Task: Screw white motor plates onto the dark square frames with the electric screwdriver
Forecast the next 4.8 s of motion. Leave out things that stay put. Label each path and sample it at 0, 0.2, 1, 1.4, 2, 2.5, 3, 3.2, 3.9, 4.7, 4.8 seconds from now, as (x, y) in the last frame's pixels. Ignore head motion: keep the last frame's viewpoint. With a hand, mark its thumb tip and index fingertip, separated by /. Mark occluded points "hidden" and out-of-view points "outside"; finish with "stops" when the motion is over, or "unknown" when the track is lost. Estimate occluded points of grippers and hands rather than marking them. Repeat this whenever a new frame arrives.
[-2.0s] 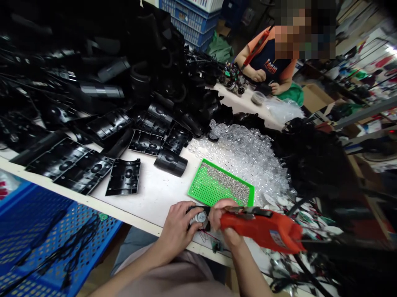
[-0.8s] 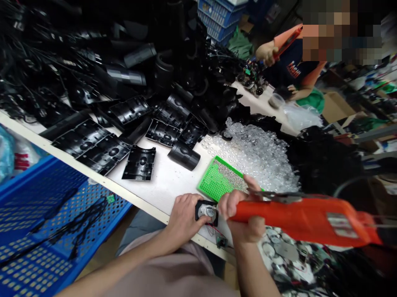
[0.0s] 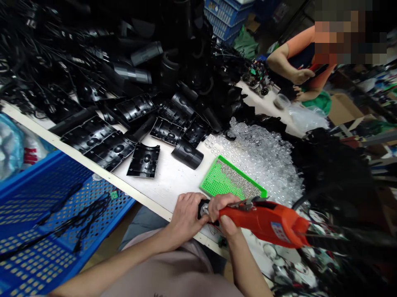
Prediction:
orange electric screwdriver: (270, 224) (269, 230) (246, 176) (307, 218) (271, 227) (288, 226) (249, 172) (248, 175) (302, 208) (322, 236) (303, 230)
dark square frame: (205, 210) (205, 210) (209, 212) (210, 213) (206, 210) (208, 212) (211, 212) stops
left hand: (208, 212)/(206, 203) (207, 212)/(206, 203) (211, 216)/(207, 202) (211, 214)/(207, 202) (209, 212)/(207, 202) (210, 215)/(210, 203) (213, 217)/(210, 202) (213, 217)/(211, 202) (207, 212)/(208, 209) (209, 218)/(214, 201) (212, 219)/(215, 203)

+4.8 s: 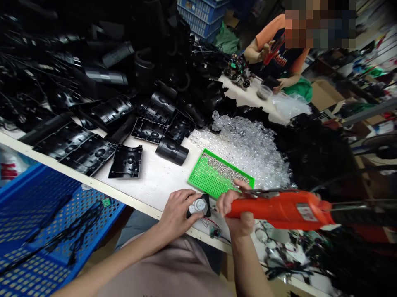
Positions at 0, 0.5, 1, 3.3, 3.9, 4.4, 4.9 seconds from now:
orange electric screwdriver: (279, 210) (258, 215) (257, 213) hidden (268, 142) stops
dark square frame: (198, 207) (198, 207) (198, 205) (184, 204) (184, 204) (184, 204) (187, 198)
white motor plate with wired cord: (198, 206) (198, 206) (198, 205) (173, 211) (103, 207) hidden hidden
left hand: (199, 212)/(202, 197) (199, 209)/(201, 198) (200, 209)/(202, 198) outside (50, 228)/(43, 238) unknown
right hand: (249, 213)/(237, 184) (220, 212)/(217, 205) (226, 211)/(215, 193) (155, 217)/(163, 195) (92, 210)/(96, 198) (236, 218)/(227, 219) (264, 155)/(263, 154)

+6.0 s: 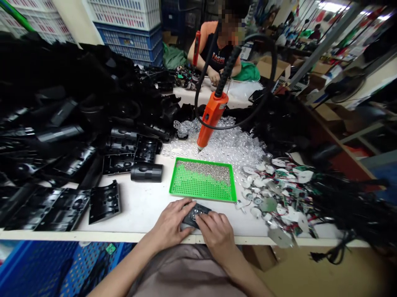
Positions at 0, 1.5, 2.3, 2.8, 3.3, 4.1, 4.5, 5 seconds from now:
dark square frame: (197, 216) (198, 197) hidden hidden hidden hidden hidden hidden
bundled black power cord: hidden (350, 175) outside hidden hidden hidden hidden (379, 159)
right hand: (203, 222)/(197, 217) (321, 169)/(326, 163) outside unknown

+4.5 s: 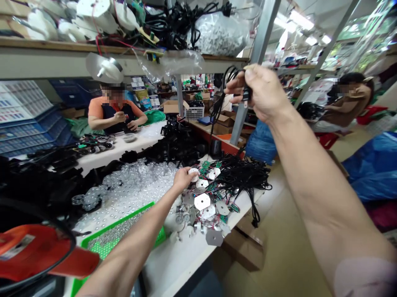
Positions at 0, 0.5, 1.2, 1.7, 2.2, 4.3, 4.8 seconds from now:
bundled black power cord: (233, 87) (222, 148) hidden hidden hidden hidden hidden
left hand: (197, 174)/(195, 175) (204, 195)/(204, 194) (186, 203)/(202, 193) (196, 212)/(203, 201) (217, 206)/(221, 203) (197, 217)/(198, 204) (205, 231)/(208, 232)
right hand: (245, 68)/(234, 80) (224, 145)/(222, 145) (237, 200)/(231, 200) (244, 185)/(236, 184) (242, 189)/(234, 189) unknown

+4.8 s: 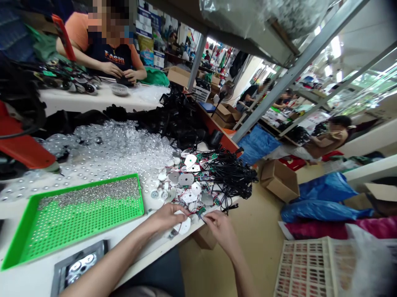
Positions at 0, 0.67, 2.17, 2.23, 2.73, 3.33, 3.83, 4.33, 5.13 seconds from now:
white motor plate with wired cord: (182, 223) (180, 221) (150, 273) (152, 269) (149, 254) (155, 259) (152, 248) (143, 247) (125, 226)
left hand: (189, 218)/(190, 218) (187, 210)/(185, 214) (158, 269)/(159, 273) (158, 266)/(158, 268) (154, 254)/(159, 248) (150, 242)/(153, 235) (149, 254)/(151, 259) (130, 260)/(150, 236) (129, 228)/(138, 229)
right hand: (207, 217)/(204, 220) (196, 222)/(196, 212) (230, 193)/(237, 198) (235, 190)/(241, 195) (239, 176)/(244, 184) (259, 148)/(255, 157) (226, 161)/(225, 167) (151, 250)/(147, 230) (130, 274)/(134, 260)

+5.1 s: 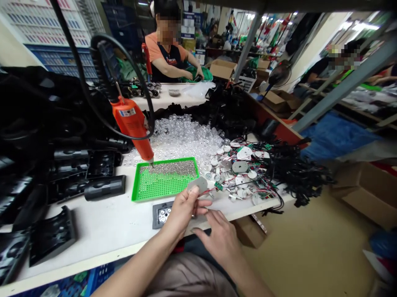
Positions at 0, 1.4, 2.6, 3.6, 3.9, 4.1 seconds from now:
white motor plate with wired cord: (197, 186) (192, 215) (161, 240) (159, 217) (165, 213) (164, 213)
small round silver motor: hidden (195, 212) (164, 237) (161, 213) (166, 208) (166, 210)
left hand: (203, 186)/(203, 192) (188, 216)/(196, 220) (158, 232)/(166, 248) (148, 216)/(154, 204) (159, 233)/(156, 205) (162, 233)/(158, 205)
right hand: (197, 225)/(199, 216) (204, 220)/(189, 204) (172, 247)/(160, 233) (167, 222)/(156, 206) (170, 218)/(163, 201) (170, 220)/(162, 202)

